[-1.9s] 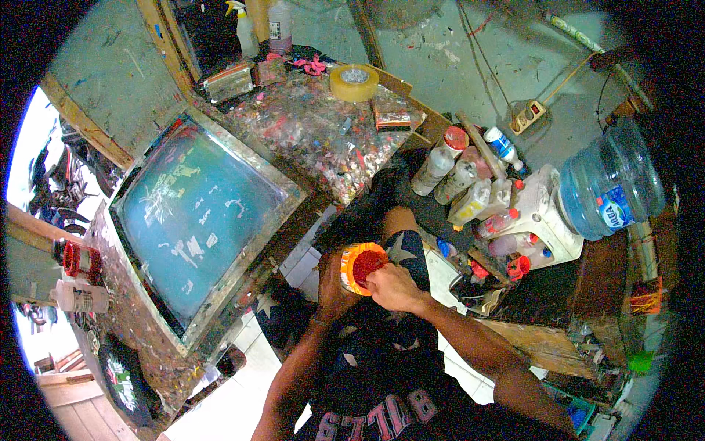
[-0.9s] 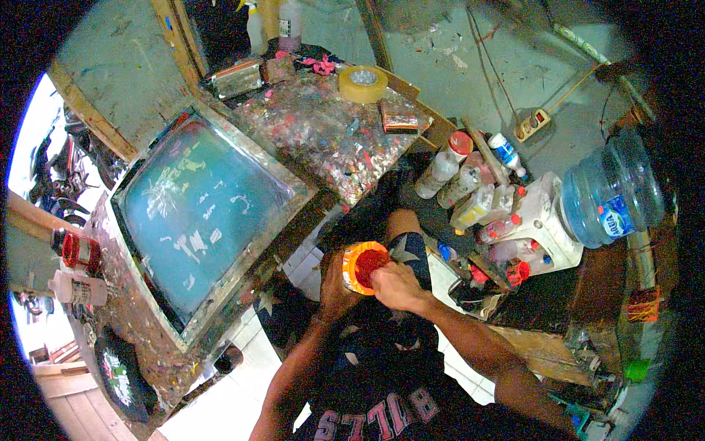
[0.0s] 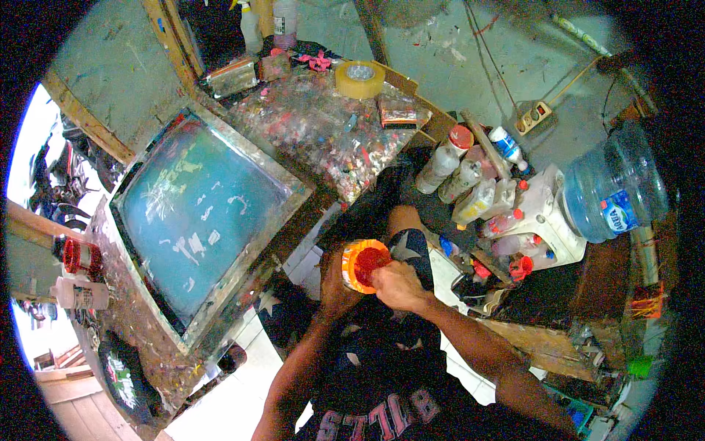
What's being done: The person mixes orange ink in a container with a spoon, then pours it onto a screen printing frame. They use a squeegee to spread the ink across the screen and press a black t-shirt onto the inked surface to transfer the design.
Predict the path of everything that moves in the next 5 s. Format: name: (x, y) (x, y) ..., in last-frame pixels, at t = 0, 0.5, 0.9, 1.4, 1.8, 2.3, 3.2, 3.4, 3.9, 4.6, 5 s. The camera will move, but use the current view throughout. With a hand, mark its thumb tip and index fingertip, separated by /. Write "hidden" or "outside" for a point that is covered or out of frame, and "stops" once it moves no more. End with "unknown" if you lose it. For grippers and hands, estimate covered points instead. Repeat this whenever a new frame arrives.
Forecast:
orange ink container: (365, 266) (365, 265) (367, 265) (367, 263) (369, 266) (370, 265) (367, 265) (374, 267) (372, 267) (372, 262) (384, 261)
left hand: (370, 279)/(352, 249) (372, 280)/(349, 247) (374, 279)/(353, 246) (373, 279)/(352, 245) (373, 277)/(354, 247) (373, 279)/(351, 247) (387, 285)/(375, 247) (391, 288)/(392, 254) (388, 285)/(373, 253) (374, 279)/(352, 239) (393, 279)/(375, 236)
right hand: (374, 278)/(378, 281) (377, 275)/(382, 276) (382, 272)/(385, 274) (378, 272)/(382, 276) (379, 274)/(384, 278) (380, 274)/(385, 277) (383, 269)/(383, 266) (385, 276)/(384, 271) (385, 269)/(390, 270) (384, 277)/(387, 278) (401, 277)/(399, 272)

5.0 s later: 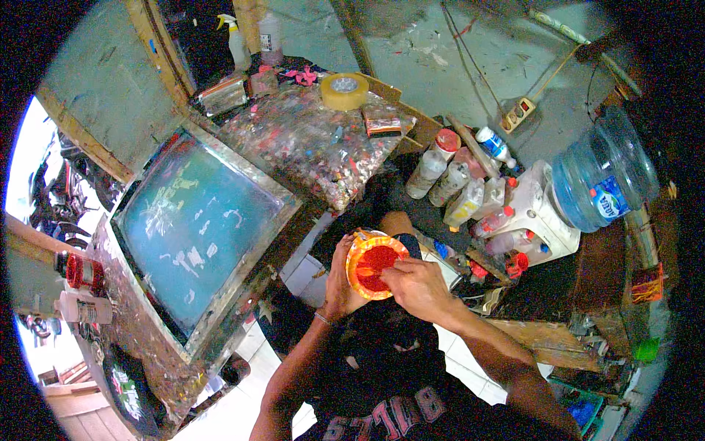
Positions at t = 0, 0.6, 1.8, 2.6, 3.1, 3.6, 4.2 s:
left hand: (386, 282)/(366, 241) (376, 280)/(346, 239) (370, 291)/(348, 256) (374, 281)/(356, 251) (375, 281)/(359, 250) (390, 285)/(382, 259) (392, 278)/(369, 251)
right hand: (392, 279)/(390, 274) (387, 275)/(387, 273) (384, 279)/(382, 277) (382, 273)/(380, 272) (384, 273)/(384, 271) (400, 262)/(397, 262) (399, 264)/(397, 261)

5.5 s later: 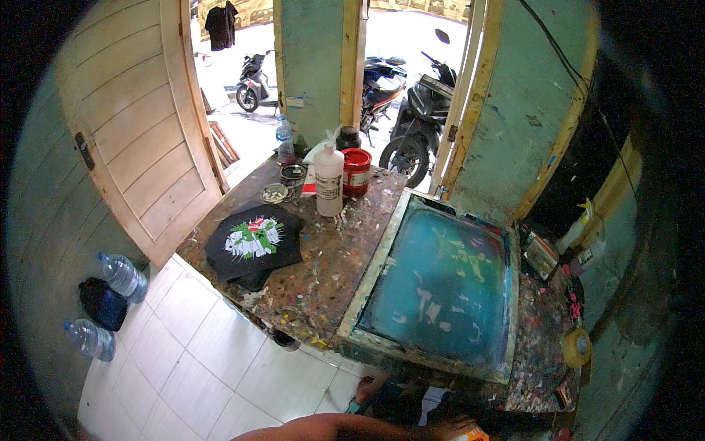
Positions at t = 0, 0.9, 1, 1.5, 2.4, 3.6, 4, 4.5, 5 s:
orange ink container: (471, 434) outside (464, 440) (474, 438) outside (490, 434) (493, 433) (494, 433) (486, 438)
left hand: outside/(477, 430) outside outside/(478, 428) outside/(489, 414) outside/(494, 420) outside/(498, 416) outside/(498, 408) outside/(499, 407) outside/(497, 415)

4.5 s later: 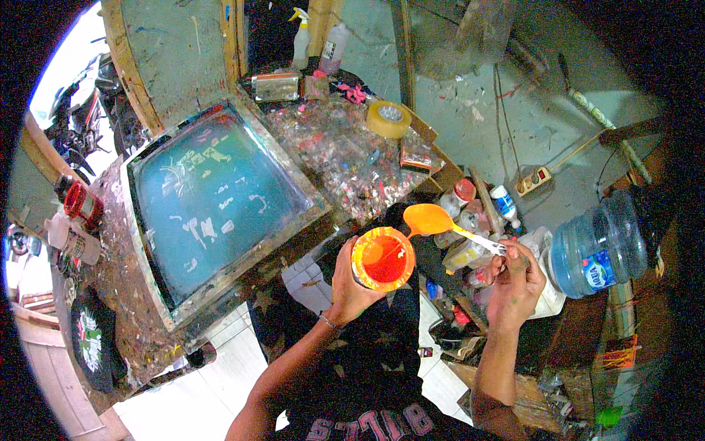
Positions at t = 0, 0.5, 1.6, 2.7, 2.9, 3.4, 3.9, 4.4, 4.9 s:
orange ink container: (382, 259) (381, 269) hidden (372, 278) (373, 279) (371, 279) (370, 280) (378, 281) (378, 276)
ink-covered spoon: (453, 228) (407, 266) hidden (383, 286) (383, 289) (382, 286) (386, 283) (390, 287) (382, 288)
left hand: (393, 283)/(358, 238) (388, 287)/(363, 245) (421, 329)/(418, 280) (369, 298)/(355, 253) stops
right hand: (513, 247)/(502, 240) (441, 275)/(438, 269) (373, 279)/(368, 282) (392, 286)/(389, 280) (390, 288)/(385, 286) (390, 285)/(388, 281) stops

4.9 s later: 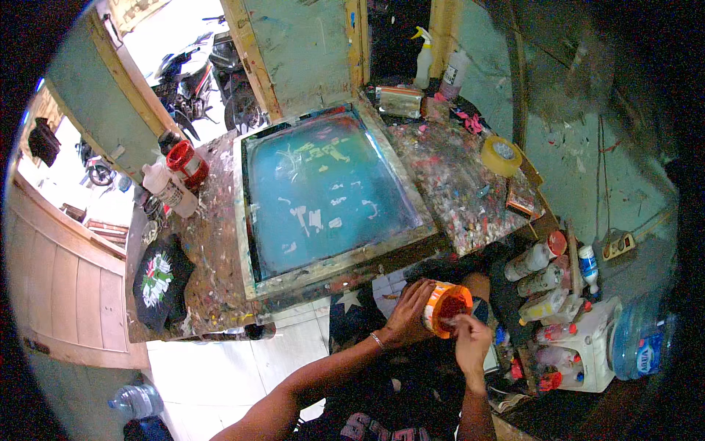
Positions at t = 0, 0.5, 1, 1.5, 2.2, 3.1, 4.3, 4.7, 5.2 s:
orange ink container: (447, 309) (448, 307) (436, 307) (186, 232) (196, 226) stops
ink-covered spoon: (448, 321) (453, 312) (436, 329) (198, 224) (185, 211) stops
left hand: (436, 328)/(432, 283) (440, 328)/(432, 281) (429, 336)/(411, 279) (216, 248)/(178, 236) (208, 257)/(174, 256) (328, 156)/(333, 136) (301, 165)/(305, 160) (287, 165)/(294, 154) (292, 164)/(293, 162)
right hand: (460, 318)/(457, 317) (467, 313)/(465, 309) (448, 324)/(452, 320) (419, 245)/(420, 223) (371, 144)/(361, 132) (368, 148)/(362, 146) (371, 152)/(370, 148) stops

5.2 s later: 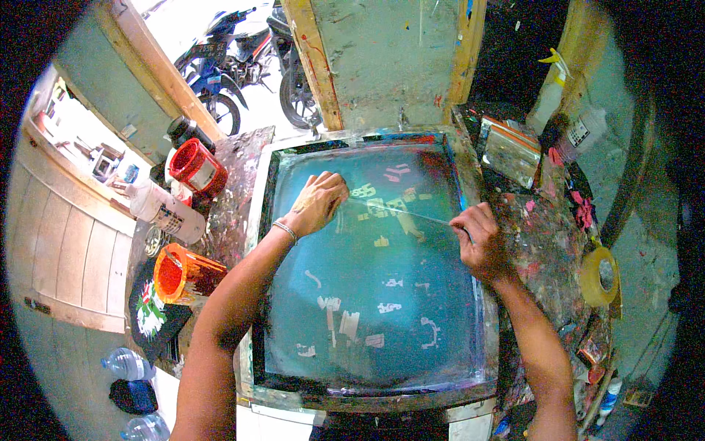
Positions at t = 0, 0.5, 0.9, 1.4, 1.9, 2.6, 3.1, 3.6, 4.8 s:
strip of clear tape: (400, 211) (398, 212) (398, 221) (393, 238) (404, 239) (394, 214) (396, 219) (397, 223) (393, 225)
left hand: (339, 201)/(342, 199) (345, 210)/(346, 204) (340, 234)/(343, 229) (342, 262)/(347, 256) (336, 246)/(340, 242) (324, 207)/(321, 190) (342, 234)/(343, 217) (339, 228)/(338, 221) (388, 276)/(394, 243)
right hand: (457, 227)/(457, 224) (449, 227)/(455, 219) (459, 219)/(462, 217) (465, 243)/(467, 242) (466, 251)/(471, 249) (465, 206)/(469, 184) (451, 229)/(448, 213) (452, 222)/(455, 214) (439, 280)/(436, 262)

